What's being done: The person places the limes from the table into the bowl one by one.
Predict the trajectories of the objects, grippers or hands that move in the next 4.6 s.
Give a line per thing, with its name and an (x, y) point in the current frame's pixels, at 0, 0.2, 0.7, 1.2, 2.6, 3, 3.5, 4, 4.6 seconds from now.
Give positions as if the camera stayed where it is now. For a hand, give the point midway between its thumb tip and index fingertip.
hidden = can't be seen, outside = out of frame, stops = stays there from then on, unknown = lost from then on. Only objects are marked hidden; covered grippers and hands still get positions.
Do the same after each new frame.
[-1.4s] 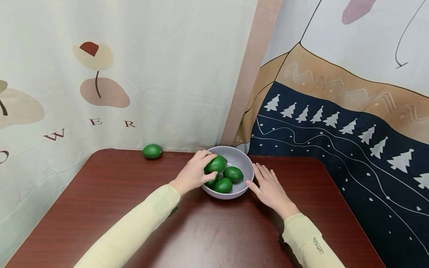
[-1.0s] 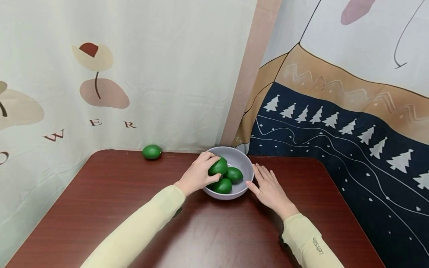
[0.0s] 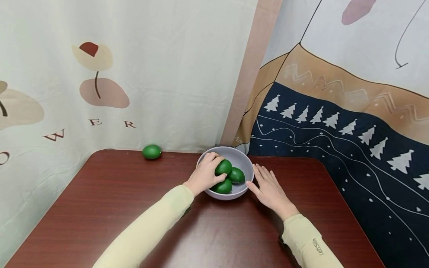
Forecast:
left hand: (220, 168) (221, 169) (220, 169) (220, 168) (211, 171) (206, 171) (200, 170) (195, 169) (186, 169)

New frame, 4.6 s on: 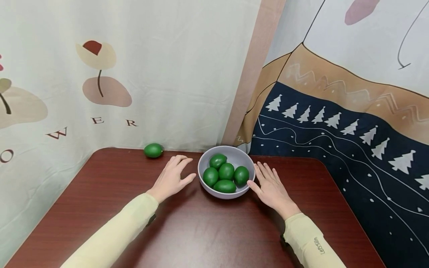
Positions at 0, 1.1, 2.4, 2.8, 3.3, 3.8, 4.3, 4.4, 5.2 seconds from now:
left hand: (188, 168) (172, 161) (159, 156) (157, 154) (154, 152) (151, 150) stops

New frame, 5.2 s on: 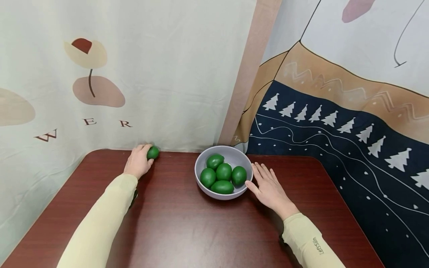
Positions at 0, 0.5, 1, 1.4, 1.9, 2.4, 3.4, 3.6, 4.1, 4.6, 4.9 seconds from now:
green lime: (151, 153) (155, 156) (159, 161) (161, 163) (163, 167) (165, 168) (176, 162) (178, 160) (186, 157) (196, 155) (201, 154)
left hand: (145, 152) (149, 155) (153, 161) (155, 163) (158, 167) (159, 168) (171, 162) (173, 161) (181, 156) (192, 156) (196, 155)

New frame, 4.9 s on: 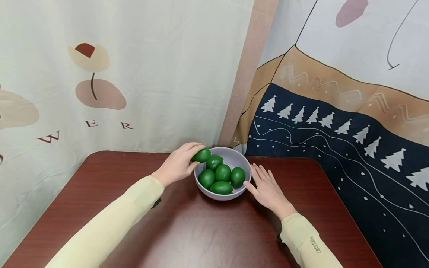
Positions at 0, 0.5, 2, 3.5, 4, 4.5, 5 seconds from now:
green lime: (200, 155) (206, 154) (227, 157) (232, 159) stops
left hand: (196, 155) (201, 155) (223, 156) (228, 157) (227, 157) (225, 158) (218, 160)

